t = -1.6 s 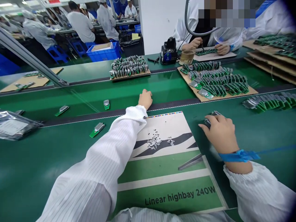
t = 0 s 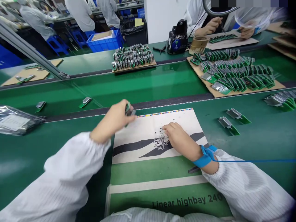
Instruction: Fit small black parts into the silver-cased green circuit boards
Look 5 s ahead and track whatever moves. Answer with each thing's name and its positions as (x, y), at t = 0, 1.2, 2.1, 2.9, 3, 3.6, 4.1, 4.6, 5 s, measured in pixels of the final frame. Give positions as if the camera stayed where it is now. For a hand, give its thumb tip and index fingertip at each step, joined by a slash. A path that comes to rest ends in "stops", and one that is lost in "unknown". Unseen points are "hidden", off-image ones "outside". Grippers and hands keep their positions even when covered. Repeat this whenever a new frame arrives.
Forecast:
silver-cased green circuit board: (129, 110) (162, 155) (174, 167) (173, 162) (173, 162) stops
silver-cased green circuit board: (132, 113) (132, 145) stops
left hand: (135, 117)/(131, 110) (168, 145)/(170, 146) (182, 167)/(178, 154) (180, 161)/(177, 153) (182, 165)/(177, 159) (186, 174)/(175, 164) (183, 173)/(174, 165) (183, 174)/(174, 165) (184, 175)/(176, 165)
right hand: (168, 131)/(162, 131) (186, 142)/(177, 143) (194, 157)/(187, 159) (191, 155)/(194, 158) (190, 155)/(193, 158) (190, 161)/(188, 164) (190, 169)/(186, 169) (190, 168)/(186, 170) (190, 163)/(194, 173)

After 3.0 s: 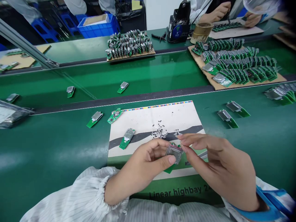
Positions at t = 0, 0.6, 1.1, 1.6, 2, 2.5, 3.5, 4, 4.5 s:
silver-cased green circuit board: (173, 156) (172, 158) (172, 157) (172, 157) (171, 158) (172, 156) (185, 136) hidden hidden
silver-cased green circuit board: (123, 87) (123, 87) (123, 87) (123, 87) (123, 87) (123, 87) (123, 87) (123, 87) (190, 71)
silver-cased green circuit board: (71, 91) (71, 91) (71, 91) (71, 91) (71, 91) (71, 91) (71, 91) (91, 103) (104, 111)
left hand: (180, 158)/(175, 152) (184, 167)/(172, 157) (181, 165)/(172, 158) (181, 167)/(171, 158) (182, 168)/(174, 158) (181, 167)/(173, 158) (175, 135)/(167, 120) (133, 85)/(130, 81) (111, 115)/(116, 112)
right hand: (189, 147)/(192, 151) (188, 154)/(187, 156) (188, 161)/(184, 162) (188, 161)/(185, 163) (189, 156)/(193, 166) (185, 157)/(196, 152) (192, 128)/(201, 125) (200, 88)/(202, 87) (181, 83)/(184, 79)

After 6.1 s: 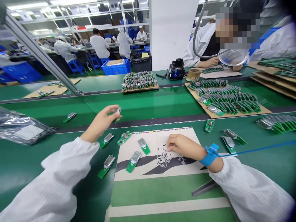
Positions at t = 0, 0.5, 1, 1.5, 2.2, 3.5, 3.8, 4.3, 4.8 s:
silver-cased green circuit board: (117, 113) (141, 182) (152, 196) (167, 190) (165, 189) (166, 190) (167, 192) (168, 191) (171, 191)
left hand: (123, 113)/(122, 109) (146, 181)/(147, 169) (160, 193)/(158, 177) (170, 194)/(166, 173) (174, 204)/(169, 190) (173, 208)/(172, 194) (174, 208)/(176, 195) (172, 205)/(177, 194) (174, 205)/(179, 192)
right hand: (168, 149)/(168, 150) (169, 149)/(168, 155) (172, 149)/(171, 149) (186, 174)/(185, 174) (180, 193)/(175, 197) (182, 189)/(183, 179) (180, 187)/(184, 181) (179, 187)/(182, 185) (179, 184)/(182, 184)

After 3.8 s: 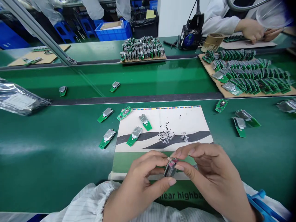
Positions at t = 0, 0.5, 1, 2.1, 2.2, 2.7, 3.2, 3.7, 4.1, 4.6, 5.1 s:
silver-cased green circuit board: (170, 168) (173, 167) (179, 166) (186, 156) (192, 148) (231, 117) (232, 121) (235, 125) stops
silver-cased green circuit board: (115, 86) (115, 86) (115, 86) (115, 86) (115, 86) (148, 84) (160, 84) (160, 84) (168, 133) (175, 169) (194, 170)
left hand: (173, 179)/(176, 168) (171, 177)/(177, 168) (173, 176)/(179, 166) (176, 166)/(174, 156) (182, 159)/(174, 146) (159, 82)/(159, 77) (162, 83)/(160, 79) (162, 85)/(162, 81) (170, 130)/(169, 128) (175, 164)/(173, 157) (191, 179)/(191, 166)
right hand: (183, 163)/(189, 157) (181, 162)/(186, 160) (181, 160)/(185, 160) (179, 160)/(178, 144) (180, 150)/(176, 144) (216, 123)/(215, 123) (222, 123)/(227, 121) (185, 129)/(183, 133) (188, 128)/(183, 131) (195, 142)/(193, 143) (208, 162)/(205, 165)

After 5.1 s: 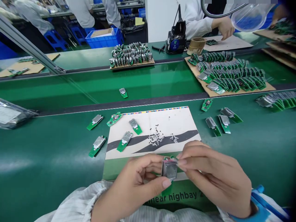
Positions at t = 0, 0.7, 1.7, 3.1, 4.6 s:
silver-cased green circuit board: (169, 173) (169, 169) (168, 166) (216, 125) (216, 125)
silver-cased green circuit board: (123, 93) (123, 93) (123, 93) (166, 89) (157, 171)
left hand: (173, 181)/(174, 168) (173, 184)/(174, 171) (170, 179)/(173, 166) (164, 90)/(167, 85) (168, 177)/(170, 161)
right hand: (188, 162)/(180, 167) (182, 165)/(183, 177) (177, 160)/(181, 152) (172, 134)/(172, 134) (174, 161)/(170, 165)

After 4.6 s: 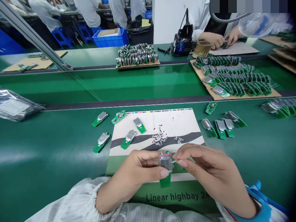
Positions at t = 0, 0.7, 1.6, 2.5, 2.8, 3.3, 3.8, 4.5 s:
silver-cased green circuit board: (165, 166) (168, 167) (167, 167) (169, 169) (170, 170) (171, 169) (172, 172) (170, 166)
left hand: (173, 174)/(175, 159) (180, 186)/(184, 167) (177, 186)/(182, 164) (178, 188)/(184, 169) (179, 191)/(184, 169) (179, 190)/(185, 170) (181, 189)/(187, 177) (172, 174)/(180, 161)
right hand: (179, 160)/(176, 162) (184, 167)/(176, 168) (184, 168)/(177, 171) (188, 163)/(188, 170) (187, 164)/(188, 169) (181, 168)/(189, 157) (183, 164)/(185, 156) (180, 158)/(180, 158)

